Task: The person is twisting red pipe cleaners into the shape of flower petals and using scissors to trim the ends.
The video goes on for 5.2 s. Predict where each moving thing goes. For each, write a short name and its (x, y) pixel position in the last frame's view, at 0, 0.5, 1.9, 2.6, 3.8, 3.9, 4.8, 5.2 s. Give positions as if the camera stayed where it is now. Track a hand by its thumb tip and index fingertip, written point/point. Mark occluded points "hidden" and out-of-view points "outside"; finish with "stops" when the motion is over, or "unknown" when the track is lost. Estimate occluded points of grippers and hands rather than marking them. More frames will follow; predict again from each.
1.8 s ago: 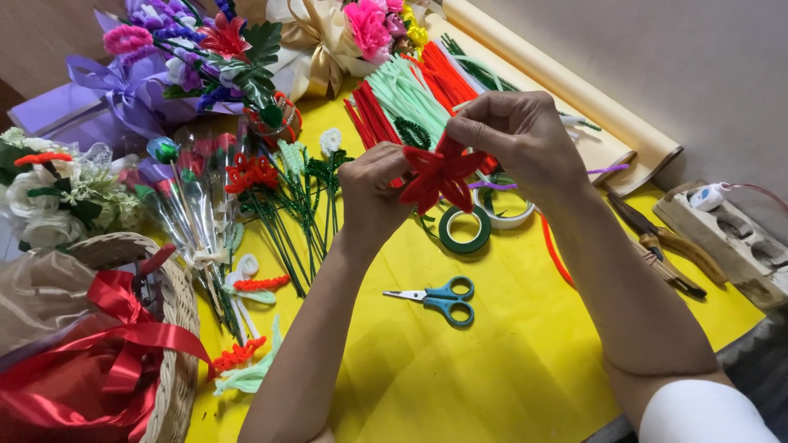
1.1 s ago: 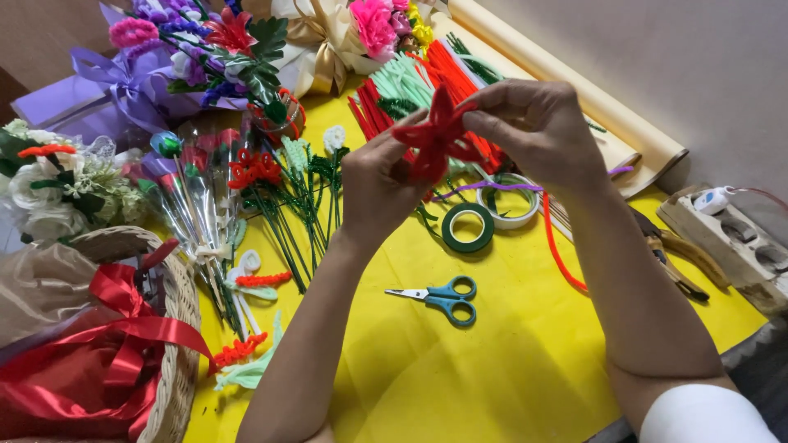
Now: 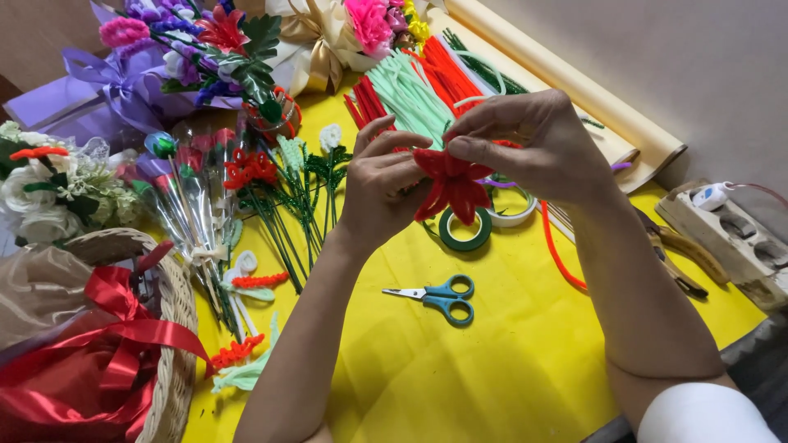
red pipe cleaner flower with green stem: (452, 181) (447, 176) (434, 164) (441, 166) (440, 175) (442, 176) (428, 153) (415, 149)
left hand: (441, 170)/(441, 174) (433, 169)/(439, 164) (429, 155)/(423, 150) (437, 164)/(429, 168) (447, 171)/(431, 159) (447, 170)/(433, 164) (435, 162)/(422, 151) (423, 150)/(406, 143)
right hand: (450, 150)/(451, 139) (447, 137)/(449, 142) (455, 123)/(450, 110) (458, 123)/(450, 108) (444, 142)/(450, 140) (441, 143)/(450, 146) (451, 133)/(449, 114) (440, 142)/(439, 123)

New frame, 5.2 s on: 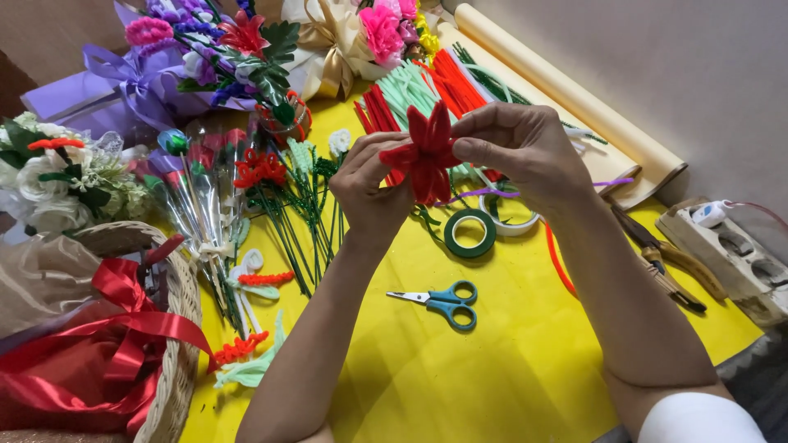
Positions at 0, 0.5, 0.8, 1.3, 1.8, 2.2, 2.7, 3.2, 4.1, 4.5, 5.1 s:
red pipe cleaner flower with green stem: (427, 153) (425, 154) (434, 155) (453, 172) (450, 173) (458, 184) (460, 192) (464, 196) (423, 138) (437, 138) (433, 153)
left hand: (435, 155)/(419, 147) (434, 153)/(419, 150) (445, 159)/(429, 141) (454, 175)/(449, 161) (452, 174)/(447, 159) (449, 182)/(457, 169) (451, 185)/(460, 178) (453, 191)/(465, 184) (420, 156)/(414, 142) (440, 154)/(434, 137) (432, 159)/(429, 155)
right hand: (452, 147)/(451, 129) (449, 150)/(447, 132) (458, 158)/(457, 136) (459, 138)/(458, 134) (456, 141)/(454, 127) (458, 154)/(456, 147) (456, 162)/(454, 161) (454, 158)/(456, 162) (481, 118)/(468, 109) (454, 148)/(446, 134) (471, 126)/(469, 107)

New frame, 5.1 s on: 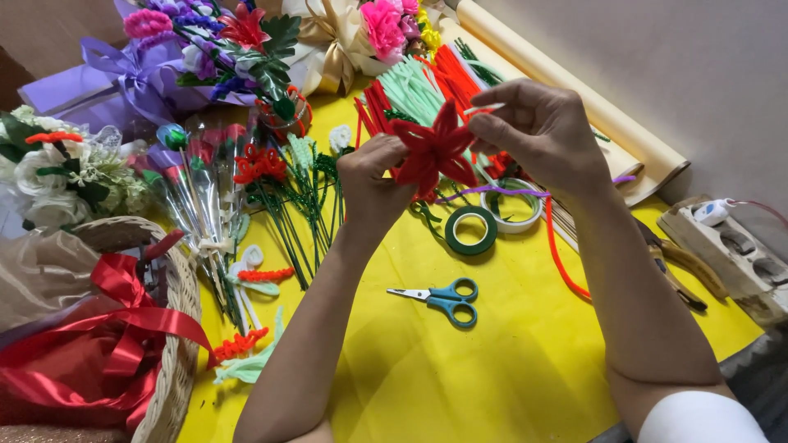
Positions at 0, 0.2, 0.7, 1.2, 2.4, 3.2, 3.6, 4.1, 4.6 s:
red pipe cleaner flower with green stem: (435, 149) (437, 154) (426, 148) (421, 143) (432, 136) (433, 145) (424, 140) (448, 166) (447, 162)
left hand: (434, 156)/(430, 152) (442, 156)/(434, 153) (428, 154)/(424, 142) (428, 150)/(420, 139) (431, 150)/(434, 135) (425, 153)/(430, 159) (430, 150)/(421, 137) (448, 167)/(445, 160) (446, 160)/(438, 157)
right hand: (474, 123)/(472, 103) (463, 127)/(460, 120) (461, 121)/(456, 121) (430, 168)/(427, 160) (437, 158)/(440, 133) (436, 143)/(443, 152) (434, 139)/(433, 142) (458, 127)/(446, 109) (448, 121)/(450, 113)

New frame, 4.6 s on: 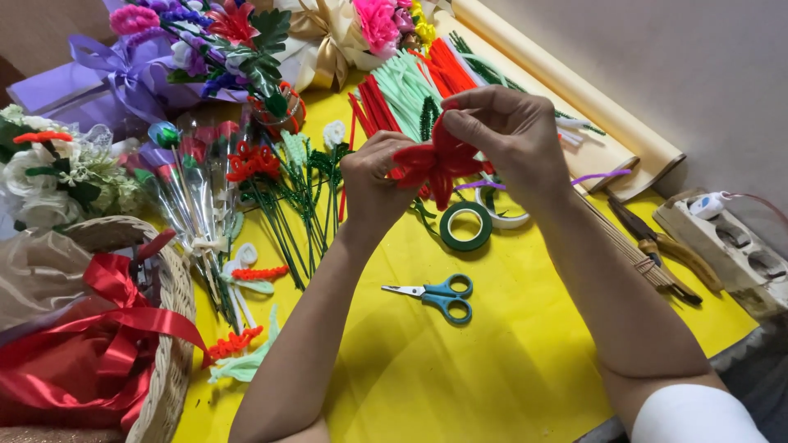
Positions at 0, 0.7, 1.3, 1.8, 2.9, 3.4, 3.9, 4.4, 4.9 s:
red pipe cleaner flower with green stem: (440, 159) (395, 125) (430, 99) (536, 35) (423, 67) (423, 106) (436, 94) (405, 100) (393, 83)
left hand: (439, 157)/(431, 153) (400, 138)/(392, 129) (437, 151)/(387, 84) (358, 127)/(333, 99) (412, 140)/(412, 116) (419, 144)/(414, 129) (417, 133)/(412, 119) (417, 134)/(408, 120) (403, 132)/(398, 116)
right hand: (439, 117)/(442, 109) (425, 168)/(419, 123) (423, 155)/(424, 165) (481, 97)/(485, 105) (415, 167)/(405, 177) (458, 109)/(440, 104) (449, 110)/(442, 103) (439, 117)/(438, 121) (434, 115)/(446, 86)

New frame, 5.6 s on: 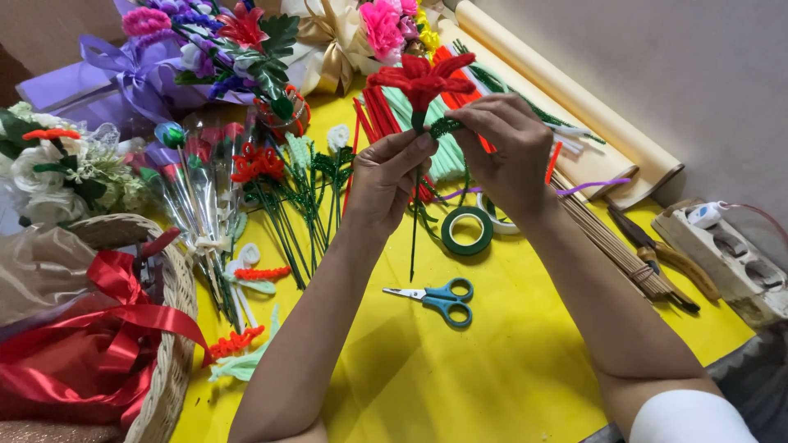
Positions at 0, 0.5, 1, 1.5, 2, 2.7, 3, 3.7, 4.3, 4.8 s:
red pipe cleaner flower with green stem: (420, 91) (419, 91) (422, 92) (407, 104) (442, 136) (437, 94) (455, 81) (458, 72) (441, 131) (452, 141)
left hand: (427, 145)/(422, 129) (428, 145)/(423, 128) (429, 146)/(422, 130) (417, 152)/(408, 132) (427, 169)/(425, 151) (417, 140)/(406, 121) (380, 109)/(389, 117) (418, 145)/(398, 109) (423, 150)/(415, 143) (411, 150)/(390, 111)
right hand: (452, 117)/(448, 111) (452, 121)/(450, 119) (451, 120)/(448, 114) (463, 108)/(457, 91) (455, 114)/(448, 118) (408, 164)/(409, 157) (415, 150)/(413, 145) (416, 151)/(413, 144) (426, 172)/(429, 161) (409, 128)/(418, 130)

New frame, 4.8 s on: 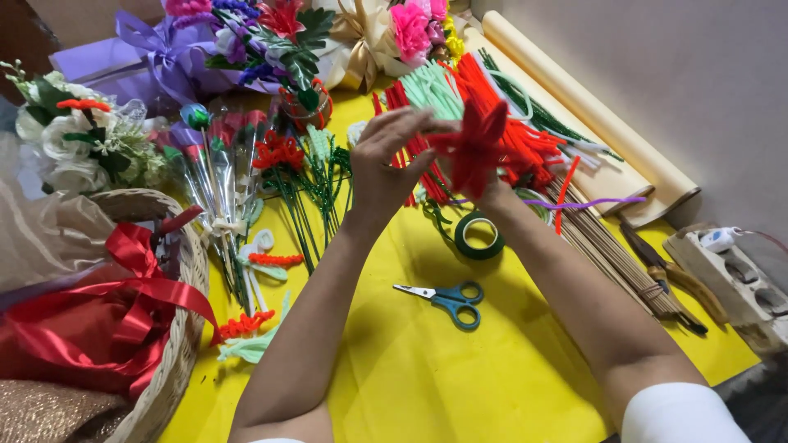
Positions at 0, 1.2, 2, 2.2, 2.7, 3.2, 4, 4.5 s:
red pipe cleaner flower with green stem: (475, 146) (419, 111) (392, 119) (395, 126) (391, 118) (397, 105) (389, 91) (342, 114)
left hand: (439, 150)/(426, 109) (422, 129)/(412, 111) (402, 133)/(397, 156) (401, 137)/(391, 160) (398, 133)/(393, 155) (411, 139)/(405, 152) (316, 183)/(311, 117) (287, 186)/(244, 98)
right hand: (433, 130)/(442, 133) (404, 146)/(411, 159) (455, 92)/(436, 98) (428, 115)/(427, 110) (440, 91)/(424, 107) (399, 157)/(401, 155) (382, 182)/(380, 182) (337, 187)/(343, 192)

